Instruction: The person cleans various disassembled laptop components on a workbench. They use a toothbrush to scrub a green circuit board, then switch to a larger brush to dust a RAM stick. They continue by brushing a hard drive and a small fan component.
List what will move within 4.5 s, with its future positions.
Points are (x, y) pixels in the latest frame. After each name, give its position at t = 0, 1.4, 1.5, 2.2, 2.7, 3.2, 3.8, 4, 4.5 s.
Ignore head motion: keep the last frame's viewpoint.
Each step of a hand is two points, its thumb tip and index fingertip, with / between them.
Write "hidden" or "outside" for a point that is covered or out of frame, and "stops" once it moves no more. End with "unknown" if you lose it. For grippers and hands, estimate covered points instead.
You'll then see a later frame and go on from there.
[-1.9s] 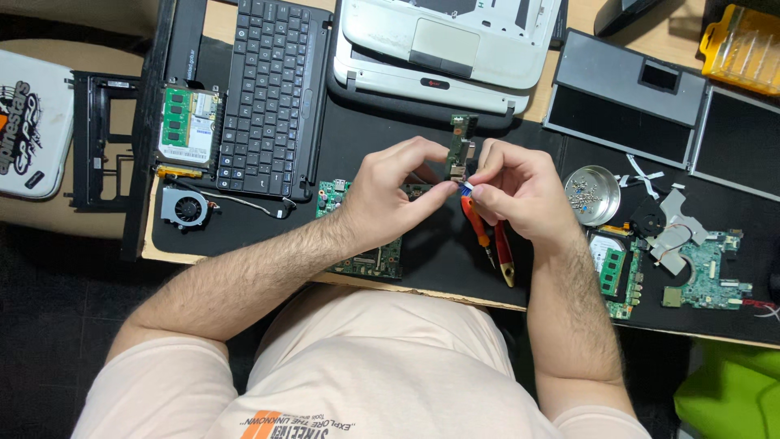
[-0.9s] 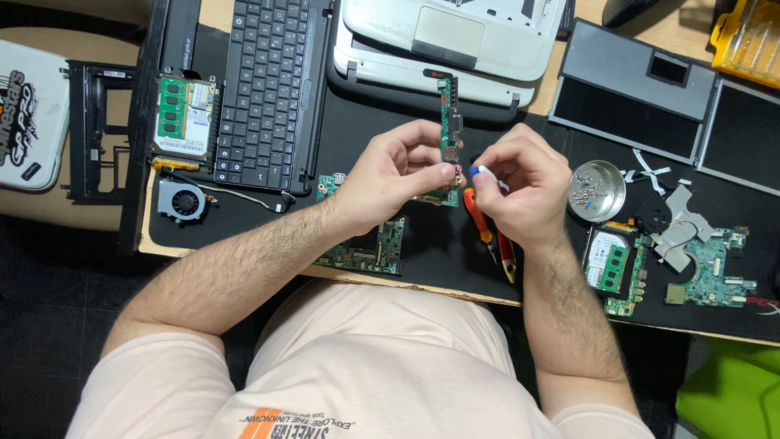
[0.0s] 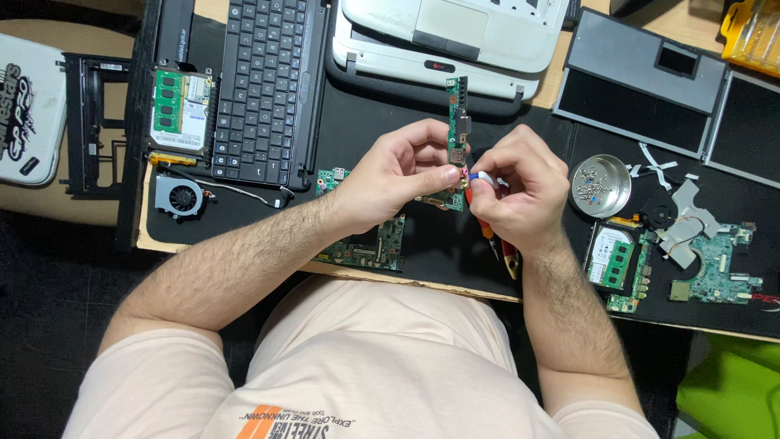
L-shaped green circuit board: (458, 146) (455, 148) (454, 146) (444, 130) (426, 92) (453, 139) (452, 142) (449, 136) (457, 155)
white and pink toothbrush: (491, 180) (483, 176) (480, 173) (473, 159) (459, 188) (495, 164) (487, 186) (486, 184) (480, 151)
left hand: (456, 168)/(465, 145) (456, 167)/(462, 149) (453, 165)/(459, 147) (450, 155)/(453, 130) (435, 128)/(433, 104) (448, 149)/(465, 138) (448, 142)/(471, 124) (442, 140)/(466, 124) (452, 154)/(476, 133)
right hand: (468, 172)/(475, 168) (469, 169)/(477, 162) (474, 172)/(479, 163) (470, 155)/(466, 142) (451, 179)/(446, 169) (484, 160)/(485, 141) (453, 169)/(461, 162) (462, 174)/(468, 166) (482, 153)/(483, 131)

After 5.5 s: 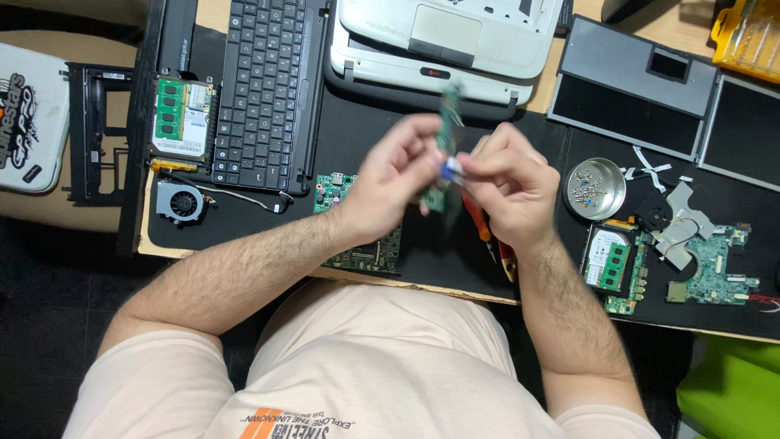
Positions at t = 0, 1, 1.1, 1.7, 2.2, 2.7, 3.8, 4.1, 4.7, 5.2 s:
L-shaped green circuit board: (446, 149) (441, 153) (443, 156) (443, 153) (432, 152) (419, 130) (414, 129) (409, 127) (404, 129) (409, 148)
white and pink toothbrush: (463, 174) (503, 136) stops
red-handled paintbrush: (507, 256) (507, 256) (507, 256) (507, 256) (507, 256) (507, 256) (500, 205) (507, 204) (509, 145) (491, 175)
left hand: (436, 157)/(446, 128) (448, 156)/(443, 154) (440, 146)/(441, 151) (445, 146)/(448, 121) (438, 136)/(443, 130) (411, 117)/(429, 107) (408, 122)/(442, 101) (402, 111)/(442, 98) (396, 101)/(436, 88) (406, 107)/(444, 109)
right hand: (459, 169)/(460, 165) (444, 178)/(448, 153) (449, 176)/(452, 150) (500, 144)/(496, 145) (444, 214)/(447, 166) (507, 142)/(508, 143) (491, 208)/(506, 188) (502, 217)/(515, 194) (540, 149)/(578, 124) (538, 201)/(557, 194)

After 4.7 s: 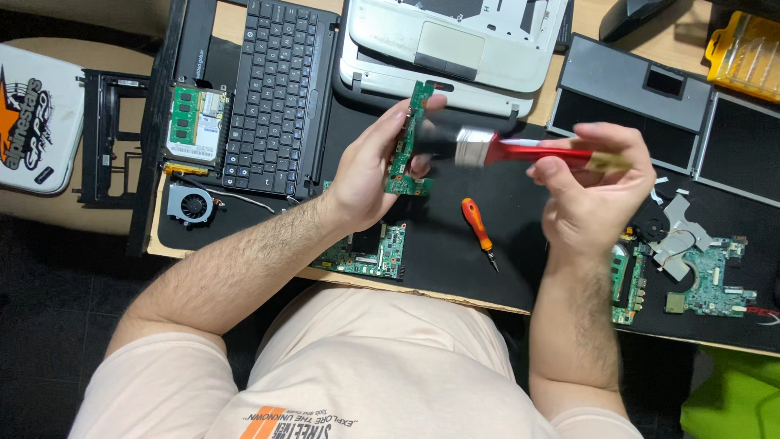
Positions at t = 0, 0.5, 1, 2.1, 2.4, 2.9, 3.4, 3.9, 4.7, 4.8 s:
L-shaped green circuit board: (408, 137) (413, 155) (405, 139) (393, 134) (385, 130) (400, 137) (418, 137) (399, 138) (388, 135) (392, 137)
red-handled paintbrush: (509, 151) (494, 174) (464, 204) (467, 217) (492, 206) (507, 195) (503, 190) (457, 196) (480, 207) (475, 188)
left hand: (401, 110)/(439, 98) (410, 116)/(446, 118) (395, 106)/(431, 127) (382, 104)/(420, 110) (370, 94)/(414, 108) (391, 102)/(436, 106) (409, 118)/(451, 105) (389, 106)/(428, 106) (376, 93)/(419, 100) (381, 96)/(423, 103)
right hand: (539, 157)/(576, 133) (537, 204)/(555, 199) (505, 236)/(525, 216) (516, 241)/(521, 222) (518, 240)/(552, 228) (563, 243)/(577, 225) (569, 229)/(573, 213) (490, 244)/(490, 214) (550, 224)/(541, 207) (513, 200)/(514, 187)

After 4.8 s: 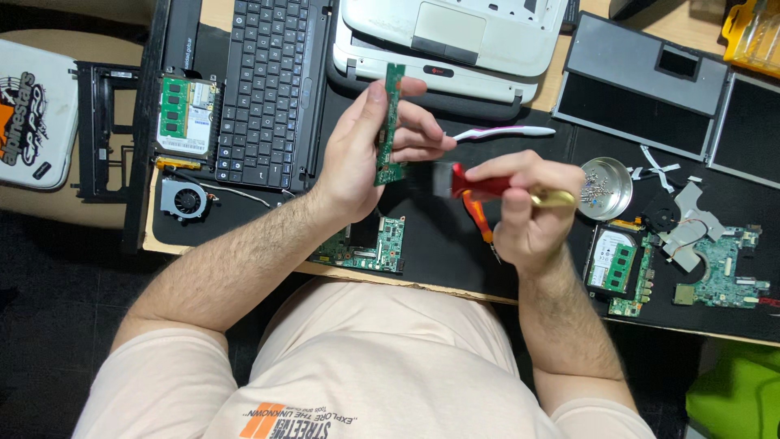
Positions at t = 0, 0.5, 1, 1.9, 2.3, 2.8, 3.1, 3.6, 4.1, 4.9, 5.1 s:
L-shaped green circuit board: (389, 127) (423, 125) (356, 125) (335, 125) (364, 155) stops
red-handled paintbrush: (473, 183) (487, 162) (492, 172) (486, 163) (479, 166) stops
green RAM stick: (173, 109) (173, 109) (173, 109) (173, 109) (173, 109) (173, 90) (183, 99) (167, 91) (293, 141) (299, 147) (299, 147)
left hand: (375, 84)/(421, 91) (428, 139)/(443, 113) (399, 167)/(409, 167) (410, 173)/(398, 154) (291, 123)/(266, 123) (227, 112)/(196, 95) (218, 103)/(188, 94) (177, 104)/(155, 70) (284, 144)/(281, 125) (211, 101)/(196, 93) (196, 100)/(195, 96)
right hand: (514, 193)/(516, 179) (518, 169)/(530, 167) (508, 183)/(501, 169) (502, 168)/(482, 158) (470, 188)/(456, 187) (477, 183)/(465, 181) (482, 182)/(470, 181) (480, 180)/(469, 179) (479, 179)/(468, 178) (476, 210)/(486, 205) (486, 168)/(484, 160)

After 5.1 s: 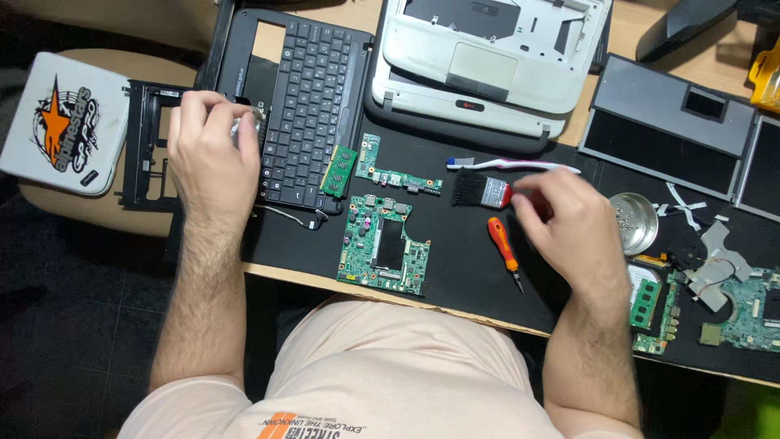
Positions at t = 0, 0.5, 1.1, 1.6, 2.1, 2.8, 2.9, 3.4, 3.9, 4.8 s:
white and pink toothbrush: (513, 163) (506, 163) (532, 143) (483, 157) (480, 167) (480, 178) (478, 179) (474, 182) stops
small wireless card with white label: (249, 119) (441, 163) (452, 142) (447, 138) (451, 140) (446, 144) (446, 144) (441, 137) (445, 145) (439, 137)
left hand: (245, 120)/(245, 118) (430, 161)/(442, 153) (456, 149)/(458, 123) (449, 141)/(448, 127) (459, 148)/(462, 132) (450, 148)/(457, 135) (451, 151)/(456, 139) (446, 142)/(450, 132) (452, 151)/(455, 140) (447, 145)/(452, 133)
right hand: (516, 195)/(514, 187) (511, 171)/(507, 164) (544, 149)/(533, 124) (485, 164)/(491, 149) (483, 175)/(481, 160) (479, 183)/(483, 171) (477, 186)/(481, 174) (474, 185)/(475, 179) (476, 184)/(476, 179) (473, 187)/(474, 185)

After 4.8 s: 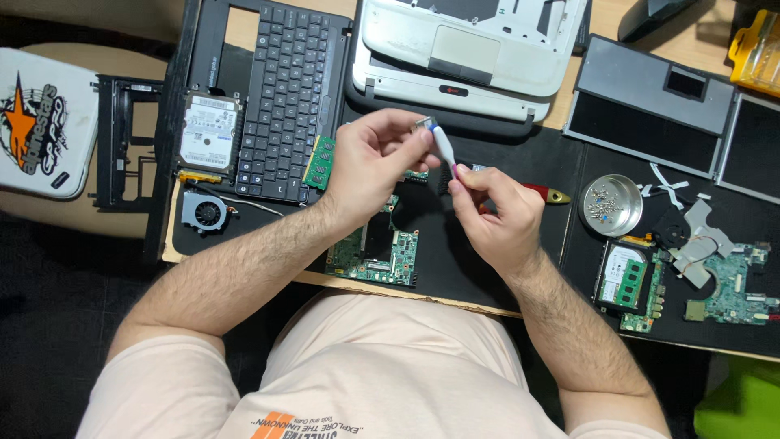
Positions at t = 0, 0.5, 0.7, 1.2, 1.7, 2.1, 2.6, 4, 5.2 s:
white and pink toothbrush: (456, 173) (456, 171) (455, 170) (455, 171) (462, 172) (468, 175) (462, 182) (466, 284) (456, 273)
small wireless card with white label: (420, 127) (424, 132) (424, 139) (425, 138) (427, 137) (432, 141) (428, 144) (430, 252) (430, 256)
left hand: (429, 135)/(434, 123) (429, 139)/(432, 127) (435, 146)/(438, 133) (434, 148)/(438, 136) (432, 143)/(437, 130) (436, 147)/(441, 133) (432, 149)/(436, 137) (433, 256)/(437, 246) (435, 258)/(435, 247)
right hand: (457, 177)/(457, 175) (457, 177)/(459, 175) (455, 177)/(458, 174) (458, 177)/(460, 175) (462, 178)/(465, 172) (471, 181)/(474, 172) (462, 183)/(465, 174) (465, 286)/(465, 282) (457, 276)/(455, 271)

